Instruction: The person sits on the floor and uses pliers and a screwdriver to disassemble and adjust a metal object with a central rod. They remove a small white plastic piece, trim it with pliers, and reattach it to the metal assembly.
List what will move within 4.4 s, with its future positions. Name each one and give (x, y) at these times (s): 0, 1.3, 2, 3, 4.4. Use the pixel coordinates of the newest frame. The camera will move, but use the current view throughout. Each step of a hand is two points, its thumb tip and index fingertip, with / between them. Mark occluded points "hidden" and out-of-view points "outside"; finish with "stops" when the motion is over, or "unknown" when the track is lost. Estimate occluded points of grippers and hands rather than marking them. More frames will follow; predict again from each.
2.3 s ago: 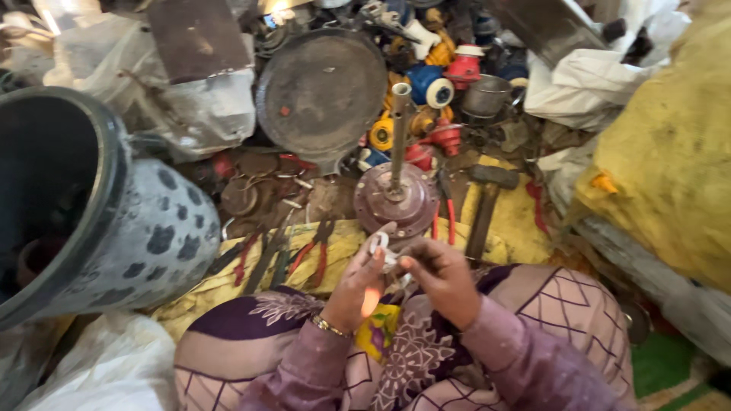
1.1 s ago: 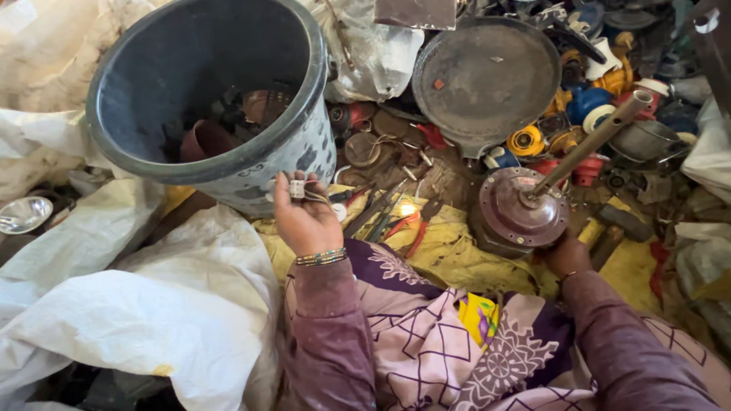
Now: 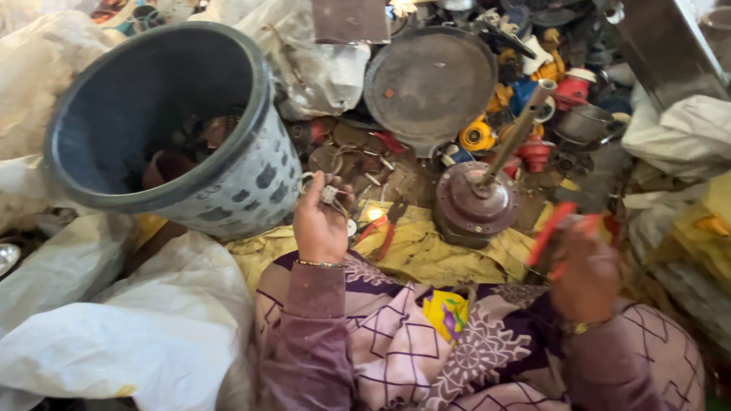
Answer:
red-handled pliers: (551, 240) (436, 277) (437, 274) (457, 263) (452, 292)
small white connector with wires: (329, 194) (402, 219) (405, 220) (418, 224) (423, 227)
left hand: (315, 177)/(325, 179) (396, 194)/(410, 204) (401, 196)/(414, 206) (418, 201)/(426, 210) (419, 201)/(431, 210)
right hand: (571, 232)/(560, 242) (455, 288)/(428, 309) (455, 281)/(421, 303) (459, 281)/(465, 263) (454, 286)/(431, 292)

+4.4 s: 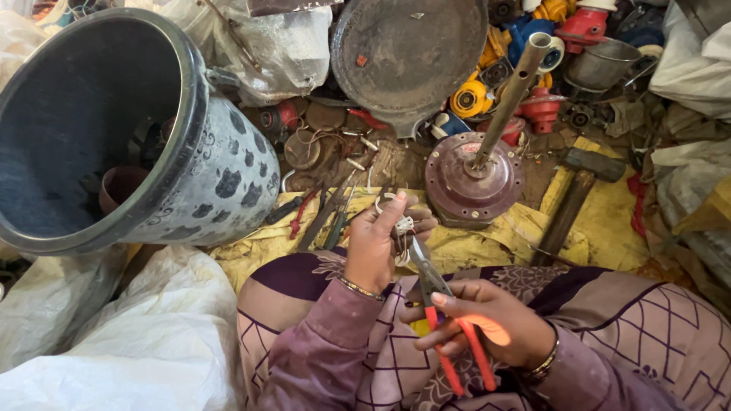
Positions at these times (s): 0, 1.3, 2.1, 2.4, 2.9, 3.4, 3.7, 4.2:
red-handled pliers: (440, 304) (445, 300) (485, 319) (476, 290) (461, 242) stops
white cylindrical capacitor: hidden hidden (398, 248) (383, 238) (369, 233) (356, 227) stops
small white connector with wires: (403, 226) (412, 231) (390, 223) (364, 208) hidden hidden hidden hidden
maroon fan motor with metal rod: (473, 176) (473, 176) (473, 176) (473, 176) (473, 176) (465, 190) (463, 186) (466, 183)
left hand: (395, 197)/(413, 203) (409, 205)/(422, 209) (389, 198)/(396, 199) (354, 185)/(364, 181) (370, 167)/(344, 148) (459, 163)/(459, 157) (458, 164)/(459, 160) (465, 176)/(468, 180)
right hand: (443, 295)/(419, 299) (447, 293)/(427, 296) (451, 294)/(446, 259) (431, 260)/(430, 214) (571, 204)/(578, 194) (499, 180)/(495, 181) (486, 172)/(485, 172) (489, 181)/(487, 171)

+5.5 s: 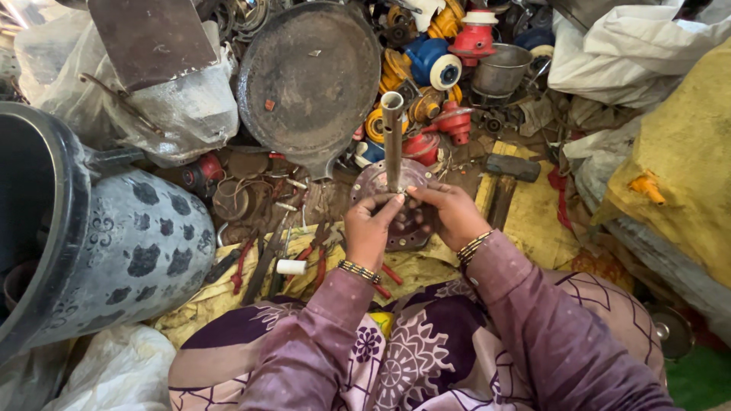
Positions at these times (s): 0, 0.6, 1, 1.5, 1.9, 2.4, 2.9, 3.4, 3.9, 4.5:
long red-handled screwdriver: hidden hidden hidden hidden hidden (469, 268) (506, 246) (440, 210) (439, 212) (507, 230)
left hand: (399, 199)/(400, 198) (392, 191)/(374, 179) (335, 230)/(328, 229) (357, 231)/(341, 232) (395, 210)/(388, 210) (404, 200)/(396, 200) (403, 200)/(393, 200) (402, 201)/(394, 199) (403, 199)/(393, 198) (405, 191)/(395, 181)
right hand: (417, 189)/(415, 196) (507, 173)/(508, 172) (455, 261)/(463, 254) (493, 253)/(501, 241) (508, 242)/(520, 236) (471, 220)/(463, 208) (458, 228)/(441, 193) (457, 236)/(438, 202) (449, 232)/(436, 203) (453, 218)/(441, 197)

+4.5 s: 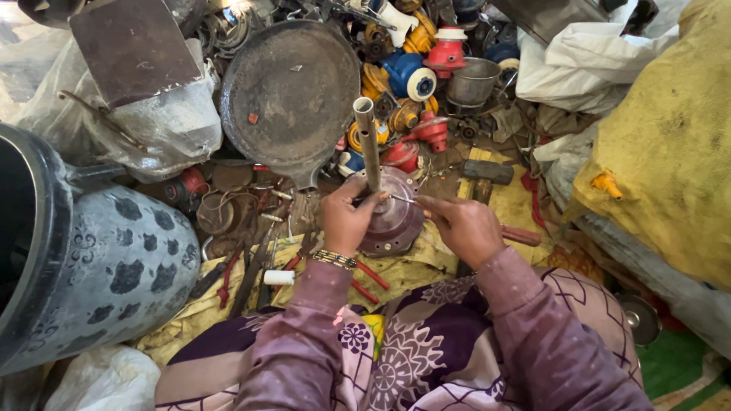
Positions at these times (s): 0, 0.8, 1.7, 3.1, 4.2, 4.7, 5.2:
long red-handled screwdriver: (480, 226) (477, 221) hidden (491, 241) stops
right hand: (430, 218)/(417, 199) (420, 212)/(422, 200) (409, 212)/(414, 232) (405, 211)/(403, 189) (394, 202)/(393, 195) (387, 200)/(396, 194) (396, 193)/(393, 198)

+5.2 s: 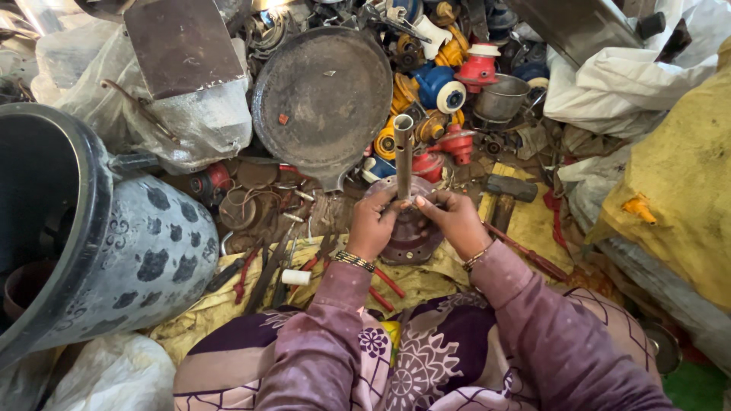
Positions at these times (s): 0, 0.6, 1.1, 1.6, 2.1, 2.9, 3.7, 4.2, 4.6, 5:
right hand: (421, 203)/(418, 207) (419, 205)/(423, 205) (420, 201)/(423, 209) (427, 210)/(423, 217) (412, 218)/(419, 204) (419, 216)/(424, 218) (420, 223)/(418, 209) (413, 210)/(423, 206) (419, 199)/(423, 203) (427, 197)/(427, 206)

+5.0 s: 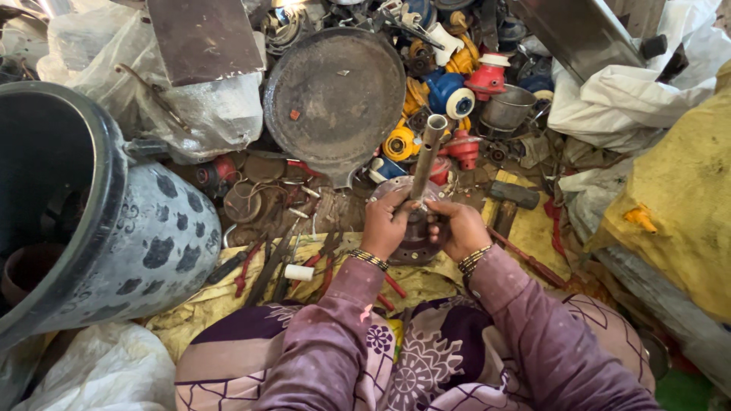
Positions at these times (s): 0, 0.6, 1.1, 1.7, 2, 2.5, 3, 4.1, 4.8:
left hand: (414, 203)/(415, 187) (416, 203)/(413, 188) (412, 208)/(411, 189) (416, 208)/(412, 191) (420, 210)/(414, 188) (422, 210)/(413, 190) (419, 209)/(413, 193) (420, 212)/(408, 203) (417, 219)/(412, 217)
right hand: (433, 199)/(433, 208) (427, 213)/(428, 198) (424, 218)/(420, 222) (425, 216)/(422, 219) (426, 216)/(424, 221) (428, 217)/(433, 217) (426, 215)/(431, 216) (427, 218)/(433, 218) (428, 229)/(423, 218)

